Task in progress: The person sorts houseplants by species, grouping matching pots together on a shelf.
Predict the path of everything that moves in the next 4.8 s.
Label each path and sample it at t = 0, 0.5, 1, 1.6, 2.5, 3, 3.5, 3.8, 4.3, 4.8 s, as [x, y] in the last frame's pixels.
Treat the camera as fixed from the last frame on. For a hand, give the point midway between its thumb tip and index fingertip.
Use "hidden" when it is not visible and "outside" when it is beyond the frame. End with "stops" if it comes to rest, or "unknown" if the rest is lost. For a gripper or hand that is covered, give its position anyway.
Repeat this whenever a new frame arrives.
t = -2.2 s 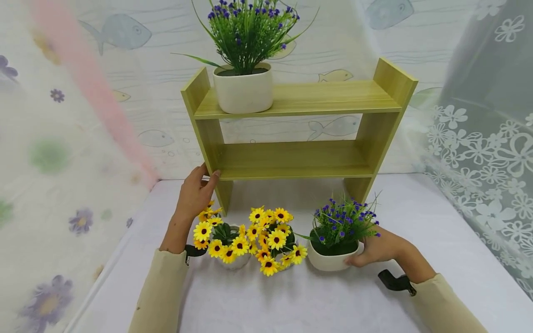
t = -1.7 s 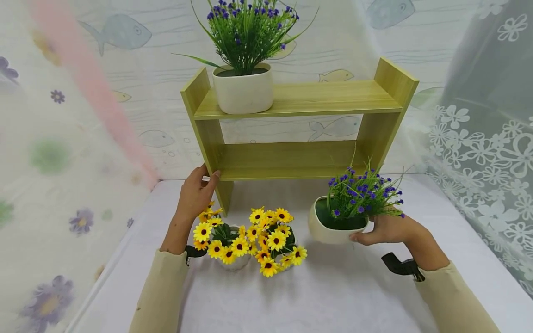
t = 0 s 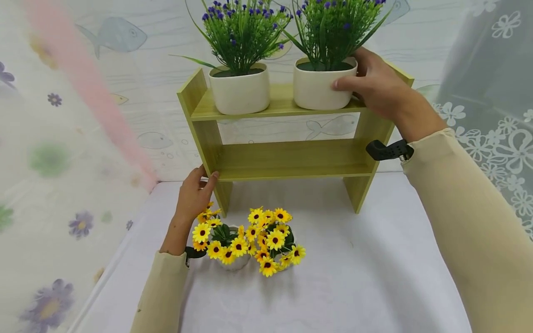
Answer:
yellow flowers in round white pot: [274, 242] [274, 242] [274, 242] [274, 242] [275, 240] [280, 217] [308, 171] [313, 158] [318, 150] [319, 145]
right hand: [329, 69] [341, 70] [358, 114] [307, 195] [279, 245] [283, 221] [307, 184] [314, 169] [320, 161] [325, 156]

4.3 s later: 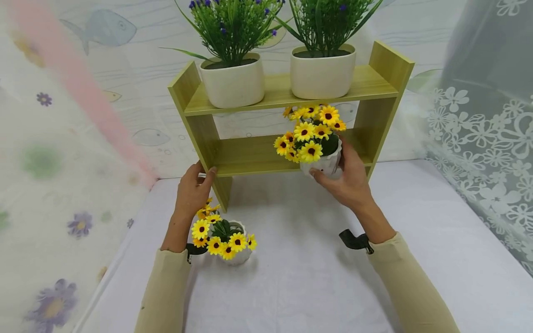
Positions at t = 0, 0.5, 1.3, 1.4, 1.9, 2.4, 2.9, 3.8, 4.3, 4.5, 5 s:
yellow flowers in round white pot: [226, 236] [226, 236] [226, 236] [226, 236] [226, 236] [226, 235] [224, 233] [235, 182] [239, 154] [240, 149] [240, 144]
right hand: [319, 154] [323, 149] [297, 180] [283, 192] [236, 243] [228, 242] [228, 239] [239, 191] [244, 164] [245, 158] [243, 148]

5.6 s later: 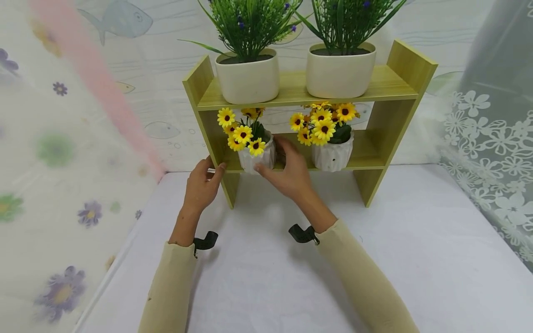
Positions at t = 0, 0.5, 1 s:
right hand: [262, 151] [286, 174] [344, 173]

